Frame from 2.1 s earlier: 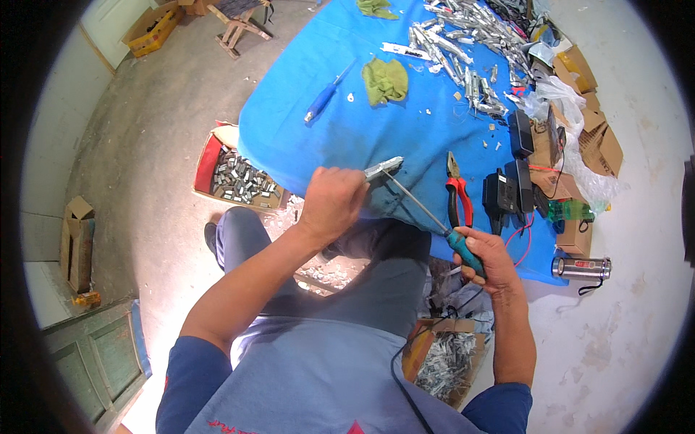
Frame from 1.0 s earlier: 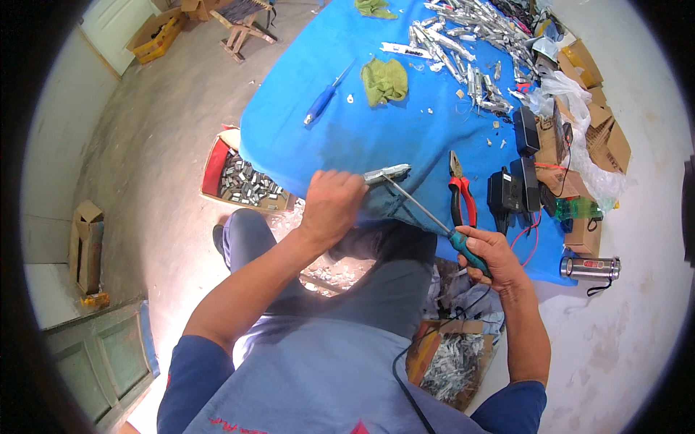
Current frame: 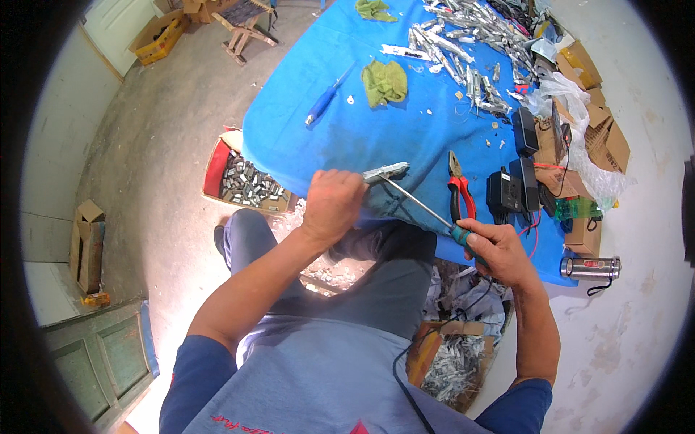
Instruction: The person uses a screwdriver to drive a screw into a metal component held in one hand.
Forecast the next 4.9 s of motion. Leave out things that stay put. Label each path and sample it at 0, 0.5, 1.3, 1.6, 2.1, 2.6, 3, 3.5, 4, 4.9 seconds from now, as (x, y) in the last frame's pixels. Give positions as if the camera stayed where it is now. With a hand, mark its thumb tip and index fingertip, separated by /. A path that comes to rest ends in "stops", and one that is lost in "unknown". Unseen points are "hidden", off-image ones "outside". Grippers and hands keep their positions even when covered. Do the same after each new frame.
teal-handled screwdriver: (440, 218) (436, 222) (422, 231) (451, 231) (438, 222) (439, 210) (437, 209) (426, 229) (430, 133) (408, 128)
long silver metal component: (379, 173) (380, 172) (381, 170) (379, 169) (380, 171) (379, 167) (378, 167) (380, 172) (378, 172) (375, 187)
right hand: (468, 239)/(458, 227) (460, 247)/(456, 230) (454, 246)/(440, 240) (481, 263)/(475, 249) (462, 249)/(458, 233) (467, 233)/(461, 214) (467, 222)/(457, 217) (451, 251)/(443, 242) (422, 175)/(434, 164) (402, 165)/(410, 150)

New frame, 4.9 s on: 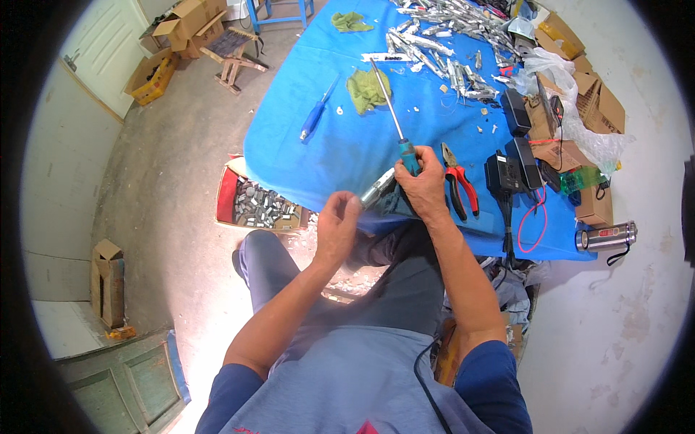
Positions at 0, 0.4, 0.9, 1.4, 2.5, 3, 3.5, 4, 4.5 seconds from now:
teal-handled screwdriver: (399, 129) (399, 128) (414, 135) (402, 132) (435, 243) (433, 236) (433, 229) stops
long silver metal component: (376, 190) (381, 192) (381, 201) (376, 204) (373, 199) (371, 195) stops
left hand: (358, 201)/(355, 200) (367, 205)/(361, 205) (376, 218)/(377, 231) (382, 220)/(375, 223) (377, 208)/(371, 219) (375, 206)/(371, 219) (373, 209)/(365, 224) (368, 213)/(363, 223) (365, 212)/(362, 221)
right hand: (398, 165)/(404, 150) (395, 166)/(404, 157) (398, 177)/(405, 165) (397, 173)/(401, 161) (464, 276)/(460, 253) (464, 265)/(459, 243) (464, 253)/(460, 232) stops

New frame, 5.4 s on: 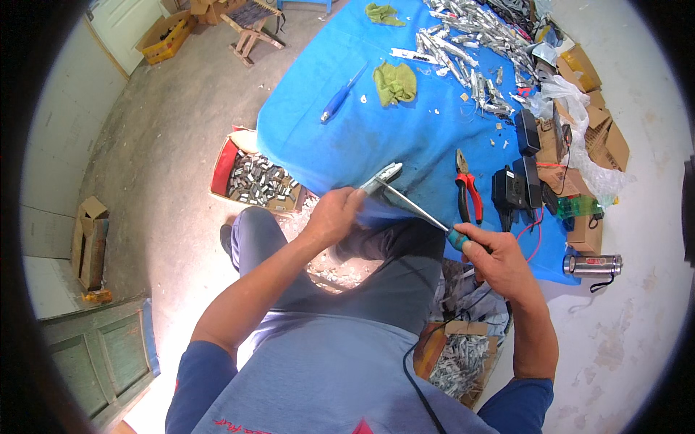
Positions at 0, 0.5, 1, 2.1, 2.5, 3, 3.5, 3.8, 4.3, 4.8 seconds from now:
teal-handled screwdriver: (437, 222) (442, 216) (443, 222) (431, 226) (427, 229) (417, 184) (417, 183) (396, 177) (364, 181) (370, 157)
long silver metal component: (377, 181) (380, 185) (383, 184) (375, 181) (377, 181) (393, 196) (403, 202) (387, 201) (375, 203) (372, 195)
left hand: (360, 191)/(355, 210) (364, 194)/(357, 211) (367, 194)/(357, 209) (361, 192)/(350, 204) (370, 197)/(353, 207) (392, 219)/(373, 225) (388, 247)/(374, 247) (374, 213)/(363, 215) (366, 197)/(359, 215) (368, 198)/(362, 202)
right hand: (465, 248)/(458, 230) (474, 242)/(465, 221) (471, 245)/(463, 233) (457, 240)/(443, 233) (442, 258)/(442, 241) (404, 220)/(407, 215) (404, 226)/(407, 210) (412, 220)/(405, 202) (404, 203)/(388, 188) (402, 193)/(392, 175)

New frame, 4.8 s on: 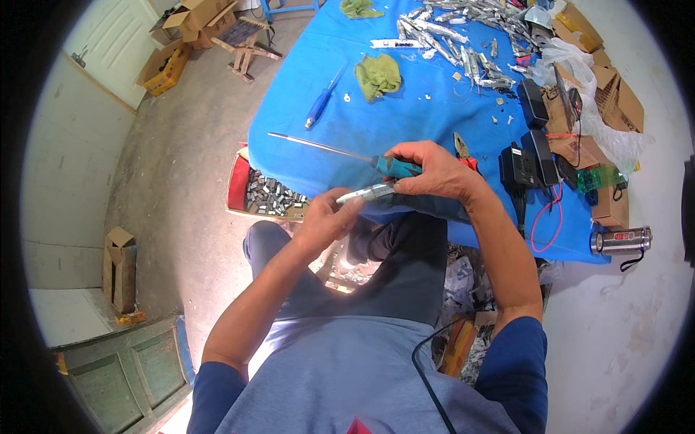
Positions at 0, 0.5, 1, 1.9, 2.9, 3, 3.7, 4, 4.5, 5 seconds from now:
teal-handled screwdriver: (358, 156) (384, 160) (417, 160) (433, 219) (439, 189) (438, 188) (439, 181) (443, 178) (437, 185) (430, 200)
long silver metal component: (367, 194) (365, 199) (393, 168) (364, 172) (369, 174) (368, 174) (369, 175) (370, 176) (367, 174) (360, 167)
left hand: (362, 198)/(361, 203) (357, 188)/(357, 199) (388, 184)/(387, 196) (349, 191)/(341, 199) (352, 194)/(341, 200) (352, 193)/(342, 200) (352, 194)/(341, 199) (351, 192)/(340, 199) (347, 188)/(336, 194) (336, 172)/(326, 177)
right hand: (396, 188)/(385, 171) (389, 209)/(391, 192) (398, 182)/(402, 175) (467, 243)/(459, 223) (476, 210)/(463, 190) (477, 208)/(463, 188) (475, 200)/(462, 181) (479, 187)/(465, 177) (471, 193)/(458, 187) (456, 210)/(445, 202)

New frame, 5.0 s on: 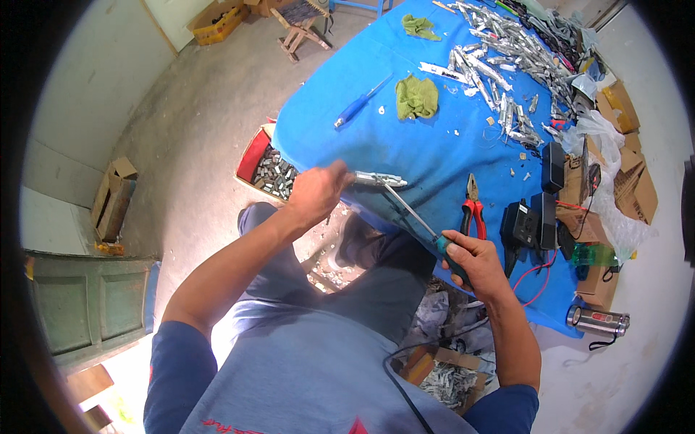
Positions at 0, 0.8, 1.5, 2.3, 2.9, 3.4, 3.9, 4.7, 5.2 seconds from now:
teal-handled screwdriver: (429, 230) (404, 241) (389, 246) (415, 233) (425, 227) (424, 225) (414, 237) (417, 211) (395, 204)
long silver metal component: (375, 179) (374, 178) (373, 170) (370, 175) (371, 178) (371, 180) (368, 180) (376, 194) (368, 221)
left hand: (350, 176)/(340, 178) (354, 172)/(340, 175) (362, 186)/(349, 190) (354, 193)/(345, 197) (353, 195)/(342, 200) (352, 195)/(340, 198) (347, 186)/(335, 188) (362, 212)/(346, 220) (371, 266)/(356, 256)
right hand: (451, 246)/(442, 236) (416, 266)/(413, 250) (397, 268)/(395, 253) (436, 263)/(432, 241) (449, 256)/(443, 234) (445, 248)/(437, 232) (434, 252)/(422, 242) (391, 241)/(394, 237) (376, 237)/(376, 222)

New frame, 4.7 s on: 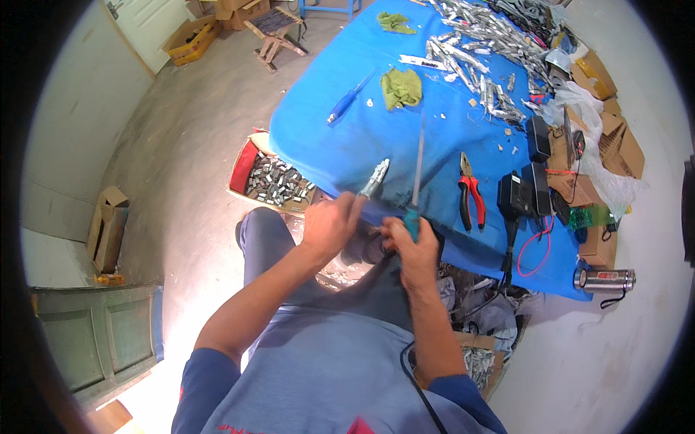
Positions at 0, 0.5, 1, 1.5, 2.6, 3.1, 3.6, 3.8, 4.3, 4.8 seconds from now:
teal-handled screwdriver: (416, 193) (394, 188) (395, 173) (405, 134) (433, 241) (435, 236) (426, 241) (429, 237) (430, 241) (430, 232)
long silver metal component: (374, 182) (370, 208) (388, 207) (388, 187) (380, 189) (381, 187) stops
left hand: (363, 201)/(348, 212) (380, 252)/(363, 245) (359, 207)/(345, 201) (378, 203)/(362, 201) (378, 202)/(357, 209) (382, 202)/(358, 207) (381, 199)/(360, 207) (380, 196)/(362, 205) (382, 203)/(368, 215) (383, 199)/(369, 219)
right hand: (395, 225)/(397, 222) (381, 222)/(378, 209) (412, 214)/(400, 205) (413, 163)/(408, 162) (456, 267)/(447, 247) (458, 265)/(451, 246) (441, 276)/(438, 252) (443, 269)/(442, 244) (451, 265)/(438, 246) (448, 261)/(444, 237)

